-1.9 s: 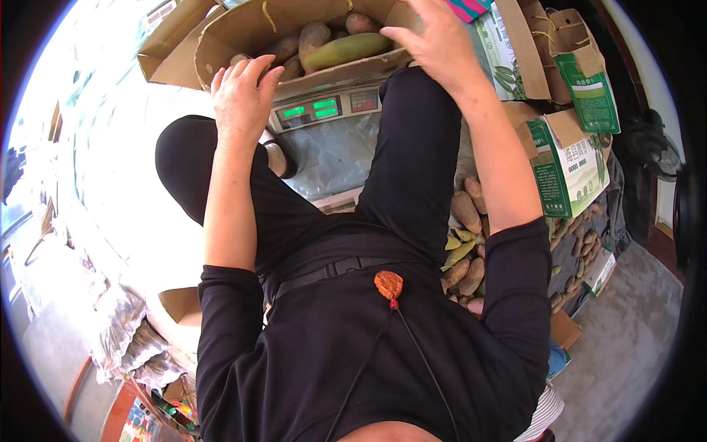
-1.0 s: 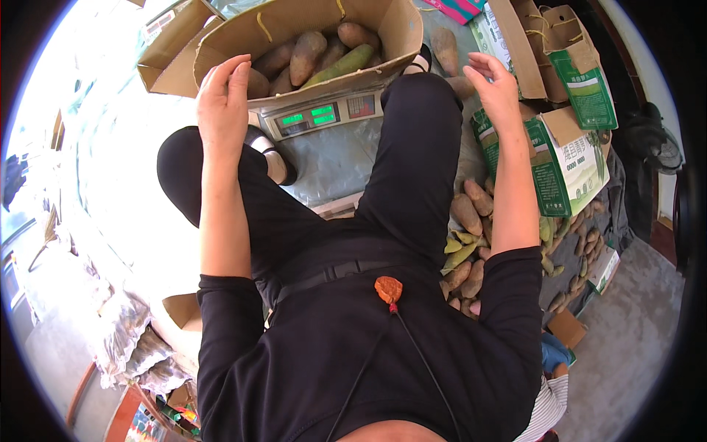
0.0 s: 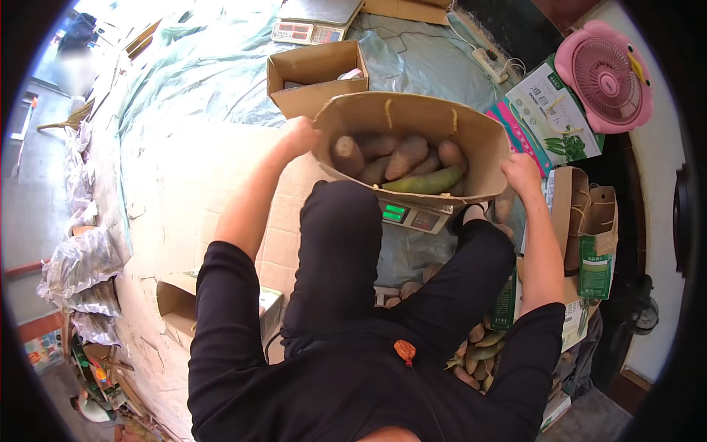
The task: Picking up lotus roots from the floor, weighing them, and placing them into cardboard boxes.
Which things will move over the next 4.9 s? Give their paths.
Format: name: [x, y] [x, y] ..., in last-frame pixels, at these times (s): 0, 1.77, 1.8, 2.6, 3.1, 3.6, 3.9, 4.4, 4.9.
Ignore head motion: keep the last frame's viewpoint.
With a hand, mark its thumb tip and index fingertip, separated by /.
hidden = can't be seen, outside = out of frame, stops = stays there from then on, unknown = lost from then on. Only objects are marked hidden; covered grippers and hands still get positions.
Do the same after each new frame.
cardboard box filled with root vegetables: [411, 149] [216, 282] [219, 279] [258, 269] hidden hidden hidden hidden hidden
left hand: [320, 134]/[312, 136] [168, 259]/[160, 256] [166, 256]/[156, 251] [278, 245]/[268, 241] [259, 268]/[259, 268] [282, 226]/[278, 225] [308, 147]/[314, 142] [392, 175]/[398, 165] [381, 171]/[385, 159]
right hand: [504, 164]/[509, 167] [256, 270]/[265, 264] [251, 265]/[260, 259] [421, 165]/[419, 163] [429, 165]/[427, 166] [418, 169]/[415, 167] [439, 171]/[439, 166] [578, 219]/[583, 213] [599, 270]/[616, 277]

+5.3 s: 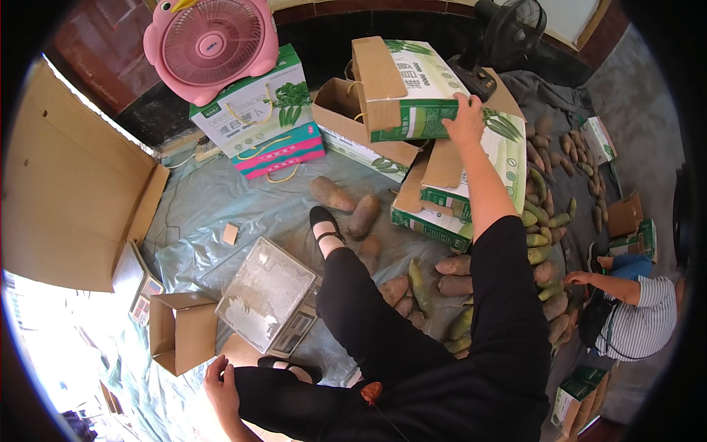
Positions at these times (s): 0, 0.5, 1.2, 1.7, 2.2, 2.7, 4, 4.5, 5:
green and white carton with flaps: [409, 88] [373, 84] stops
green and white carton with yellow rope handles: [492, 164] [492, 164] [483, 161] [509, 161] [507, 157] [513, 158] [539, 186] [422, 95] [225, 294]
right hand: [446, 122]/[458, 94] [409, 122]/[414, 101] [432, 186]/[427, 177] [505, 206]/[513, 190] [497, 189]/[505, 182] [537, 184]/[538, 179] [573, 258]/[572, 241] [535, 188]/[521, 159] [272, 245]/[253, 251]

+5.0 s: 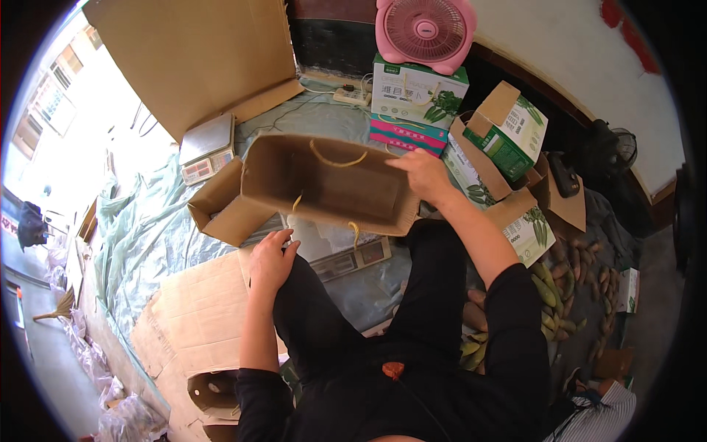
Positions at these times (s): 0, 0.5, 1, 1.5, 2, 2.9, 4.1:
green and white carton with yellow rope handles: [331, 186] [330, 194] [337, 199] [337, 199] [340, 198] [342, 197] [326, 202]
left hand: [295, 243]/[289, 232] [294, 243]/[288, 234] [293, 241]/[287, 230] [320, 221]/[319, 214] [320, 226]/[320, 227] [322, 211]/[317, 202] [310, 234]/[314, 207]
right hand: [412, 170]/[393, 165] [342, 221]/[342, 201] [373, 215]/[361, 214] [390, 213]/[376, 209] [370, 198]/[360, 190] [364, 222]/[356, 224] [486, 325]/[488, 325]

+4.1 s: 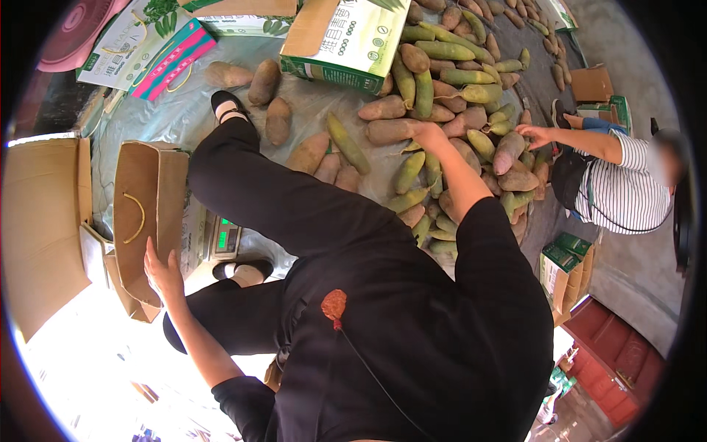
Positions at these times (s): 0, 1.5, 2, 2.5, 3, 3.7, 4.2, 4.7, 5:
green and white carton with yellow rope handles: [152, 221] [157, 222] [149, 231] [151, 221] [149, 225] [153, 220] [146, 236] [154, 217] [154, 217]
long green radish: [433, 172] hidden hidden [414, 144] [125, 159] [174, 200] stops
left hand: [173, 255]/[151, 237] [177, 262]/[155, 250] [176, 267]/[157, 258] [177, 253]/[170, 243] [175, 255]/[173, 242] [176, 253]/[170, 245] [168, 273]/[159, 264] [172, 256]/[163, 248] [174, 258]/[164, 249]
right hand: [410, 133]/[413, 131] [420, 144]/[423, 140] [405, 152]/[407, 154] [416, 96]/[409, 97] [111, 124]/[108, 140] [155, 126]/[152, 128] [406, 173]/[409, 173] [396, 170]/[394, 165] [397, 168]/[395, 164]

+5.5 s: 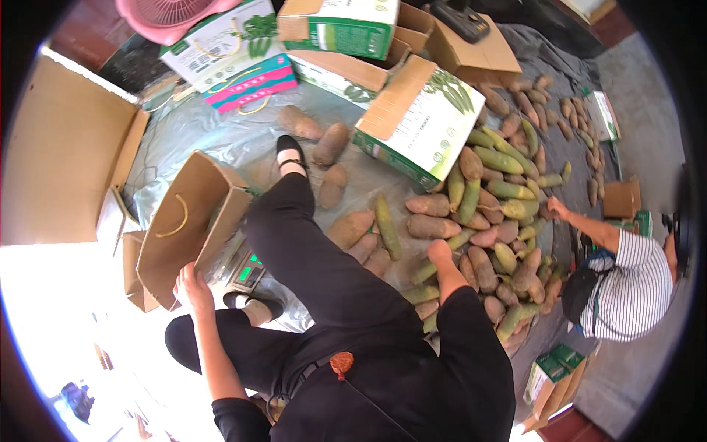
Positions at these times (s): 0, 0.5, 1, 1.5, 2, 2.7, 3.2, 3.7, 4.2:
green and white carton with yellow rope handles: [193, 229] [183, 237] [185, 238] [181, 254] [189, 238] [189, 235] [185, 237] [188, 233] [185, 241]
tapered green radish: [423, 272] [424, 265] [332, 202] [127, 292] hidden hidden hidden hidden [158, 292]
yellow-green radish: [420, 294] [420, 294] [420, 294] [420, 294] [420, 294] [420, 294] [405, 249] [368, 227] [108, 264]
right hand: [429, 245]/[431, 248] [458, 231]/[453, 239] [411, 153]/[409, 178] [111, 210]/[123, 224] [360, 157]/[358, 161] [408, 257]/[414, 257] [402, 254]/[413, 251] [396, 236]/[401, 215] [200, 196]/[183, 152]

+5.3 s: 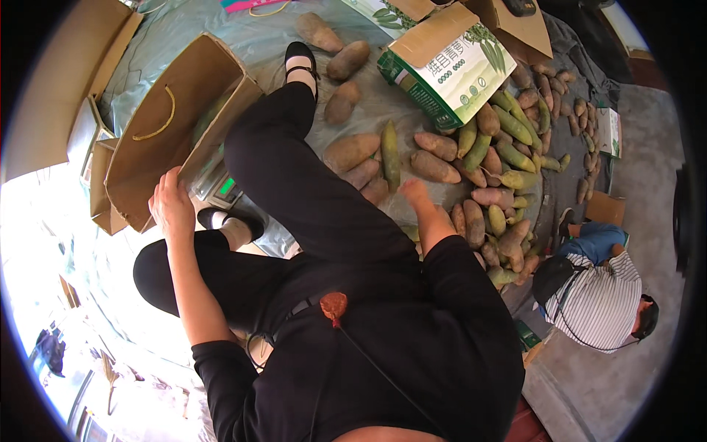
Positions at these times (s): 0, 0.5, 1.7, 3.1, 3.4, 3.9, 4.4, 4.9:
green and white carton with yellow rope handles: [182, 130] [177, 129] [174, 142] [175, 134] [173, 136] [176, 126] [177, 132] [168, 136]
slender green radish: [390, 155] [391, 149] [184, 73] hidden hidden hidden [189, 120] [189, 120]
reddish-brown root vegetable: [458, 219] [458, 219] [458, 219] [458, 219] [451, 227] [449, 224] [422, 215] [335, 70]
right hand: [397, 191]/[404, 186] [387, 178]/[404, 165] [238, 69]/[216, 39] [447, 242]/[458, 236] [450, 226]/[447, 232] [440, 225]/[443, 233] [428, 214]/[431, 219] [377, 93]/[386, 61]

